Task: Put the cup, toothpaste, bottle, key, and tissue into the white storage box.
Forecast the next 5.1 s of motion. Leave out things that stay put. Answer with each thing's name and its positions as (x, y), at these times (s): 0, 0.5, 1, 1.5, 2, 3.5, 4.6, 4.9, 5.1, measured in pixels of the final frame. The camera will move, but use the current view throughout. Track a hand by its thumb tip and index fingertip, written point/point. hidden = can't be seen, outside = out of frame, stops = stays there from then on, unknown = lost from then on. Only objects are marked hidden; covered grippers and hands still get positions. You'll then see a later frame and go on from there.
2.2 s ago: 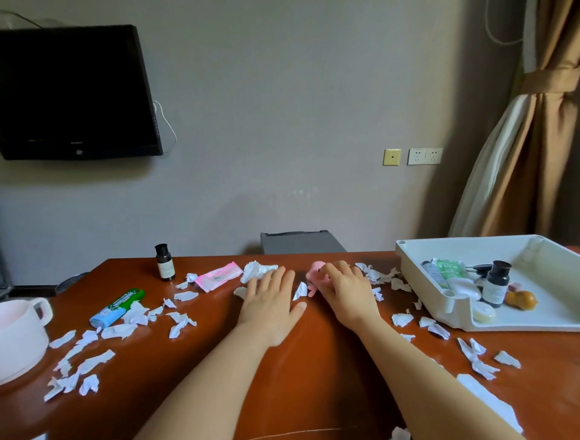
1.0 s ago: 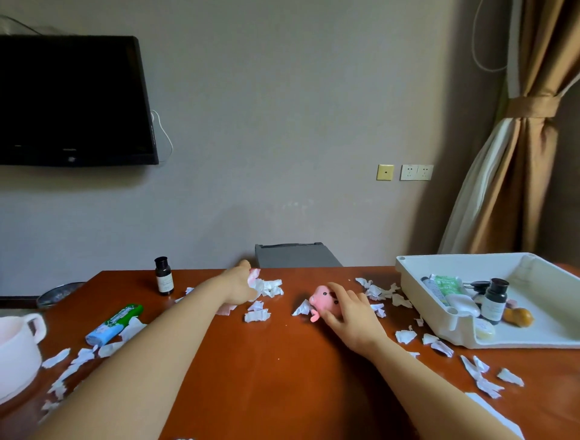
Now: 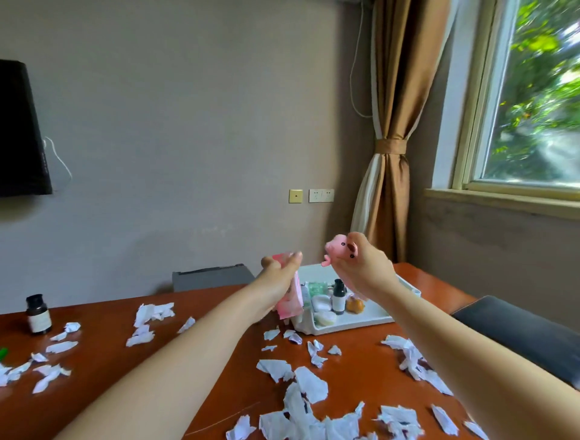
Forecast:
pink plush toy: (343, 257) (381, 272) (375, 279) (366, 294) (368, 295) (373, 300) stops
pink tissue packet: (288, 287) (357, 288) (360, 311) (358, 318) (349, 317) stops
pink hairbrush: hidden hidden hidden hidden hidden outside (86, 388) (107, 385) (114, 386)
left hand: (299, 250)/(281, 266) (354, 282)/(357, 277) (343, 306)/(360, 300) (343, 312)/(345, 320) (353, 299)/(346, 309) outside outside outside outside
right hand: (332, 244)/(342, 243) (373, 261)/(382, 255) (370, 266)/(377, 263) (360, 282)/(362, 295) (364, 286)/(367, 286) outside (50, 369)/(69, 352) (81, 371)/(92, 352) (84, 373)/(99, 346)

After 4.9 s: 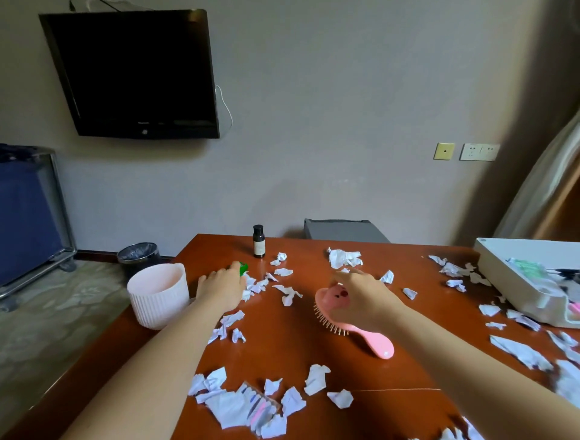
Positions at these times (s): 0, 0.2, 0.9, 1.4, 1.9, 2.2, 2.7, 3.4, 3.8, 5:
pink hairbrush: (350, 319) (353, 321) outside outside outside outside outside outside hidden outside
green and blue toothpaste pack: (239, 270) (245, 273) (378, 294) outside outside outside outside outside hidden hidden
left hand: (242, 274)/(236, 261) (244, 279)/(238, 261) (390, 297)/(377, 286) outside outside outside outside outside outside (242, 396)/(251, 374)
right hand: (329, 301)/(328, 287) (330, 304)/(330, 282) (485, 279)/(479, 262) outside outside outside outside outside outside (298, 398)/(286, 386)

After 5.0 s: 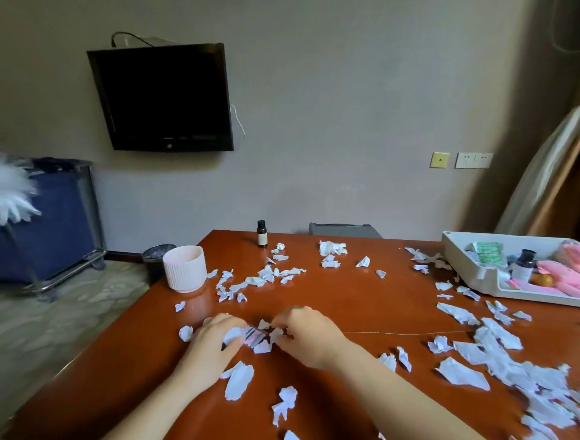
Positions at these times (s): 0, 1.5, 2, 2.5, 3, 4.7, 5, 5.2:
small dark bottle with white label: (262, 233) (262, 233) (263, 235) (278, 248) (350, 245) (467, 249) stops
small card of hair clips: (256, 337) (306, 272) (305, 265) (312, 258) (394, 238) (499, 281) (509, 283) (509, 283)
left hand: (241, 333)/(248, 321) (265, 245)/(259, 229) (264, 226)/(265, 219) (279, 236)/(280, 228) (355, 229)/(359, 222) (472, 240)/(470, 234) (489, 241)/(486, 232) (511, 248)/(508, 240)
right hand: (278, 328)/(271, 324) (306, 269)/(307, 272) (303, 263)/(305, 267) (316, 255)/(310, 258) (405, 235)/(396, 232) (507, 278)/(500, 275) (527, 268)/(517, 264) (542, 274)/(529, 267)

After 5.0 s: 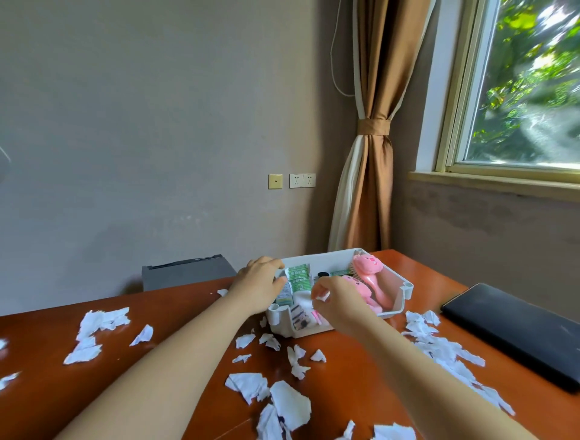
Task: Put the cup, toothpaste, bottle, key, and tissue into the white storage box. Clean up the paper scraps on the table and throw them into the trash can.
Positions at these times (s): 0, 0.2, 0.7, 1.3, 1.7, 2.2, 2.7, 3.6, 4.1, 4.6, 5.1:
left hand: (283, 271)/(283, 260) (290, 283)/(292, 270) outside outside outside/(264, 411) outside/(255, 437) outside/(234, 413) outside outside outside outside
right hand: (318, 296)/(311, 292) (322, 306)/(314, 298) outside outside outside outside outside/(303, 425) outside outside outside outside

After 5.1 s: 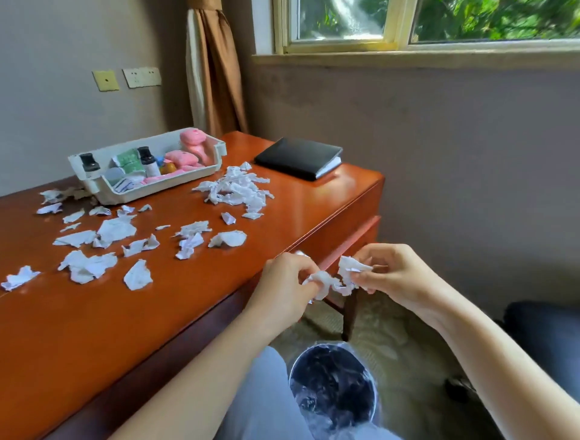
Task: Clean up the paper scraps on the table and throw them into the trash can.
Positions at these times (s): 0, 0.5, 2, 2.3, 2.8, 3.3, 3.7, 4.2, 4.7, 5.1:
bunch of white paper scraps: (317, 283) (336, 331) (308, 378) stops
bunch of white paper scraps: (352, 270) (353, 328) (321, 381) stops
small wad of white paper scraps: (192, 238) (192, 238) (192, 238) (193, 234) (195, 229) (177, 223) (176, 231) (172, 227) (160, 225) (146, 210)
crumpled bunch of white paper scraps: hidden hidden hidden hidden (233, 218) (224, 210) (209, 208) (198, 216) (189, 219) (192, 200)
left hand: (327, 276)/(327, 279) (330, 332)/(334, 340) (313, 291)/(323, 285) (234, 232)/(249, 225) (199, 228)/(205, 215) (190, 214)/(187, 205) (177, 229)/(193, 211) (177, 224)/(186, 220) (166, 225)/(168, 231) (157, 209)/(157, 210)
right hand: (348, 278)/(348, 278) (352, 338)/(353, 338) (325, 266)/(315, 264) (271, 239)/(269, 233) (226, 218)/(235, 191) (218, 215)/(223, 194) (212, 219)/(207, 201) (199, 224)/(188, 202) (191, 221)/(190, 218) (194, 195)/(194, 194)

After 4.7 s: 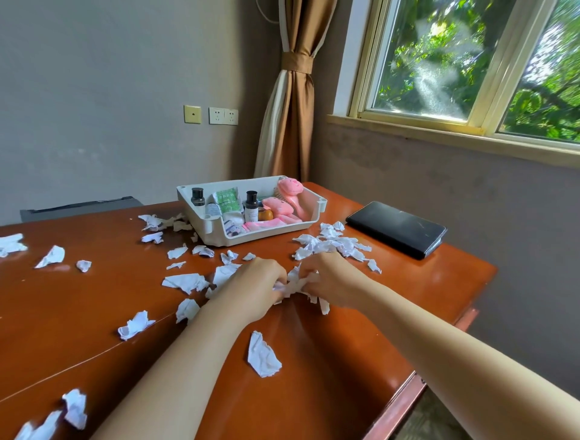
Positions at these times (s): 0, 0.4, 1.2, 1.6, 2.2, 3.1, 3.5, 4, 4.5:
small wad of white paper scraps: (281, 287) (280, 270) (517, 369) outside outside outside outside hidden hidden
crumpled bunch of white paper scraps: (308, 284) (327, 268) (541, 356) (518, 438) outside outside outside hidden hidden
left hand: (281, 285)/(281, 292) (284, 269)/(280, 269) (500, 360)/(487, 370) outside outside outside/(432, 432) (455, 383)/(453, 369) (325, 289)/(321, 268) (316, 258)/(307, 230)
right hand: (303, 283)/(299, 279) (319, 259)/(316, 256) (501, 340)/(502, 339) (495, 424)/(487, 415) outside (459, 416)/(441, 398) (455, 352)/(439, 343) (368, 297)/(364, 277) (341, 253)/(352, 235)

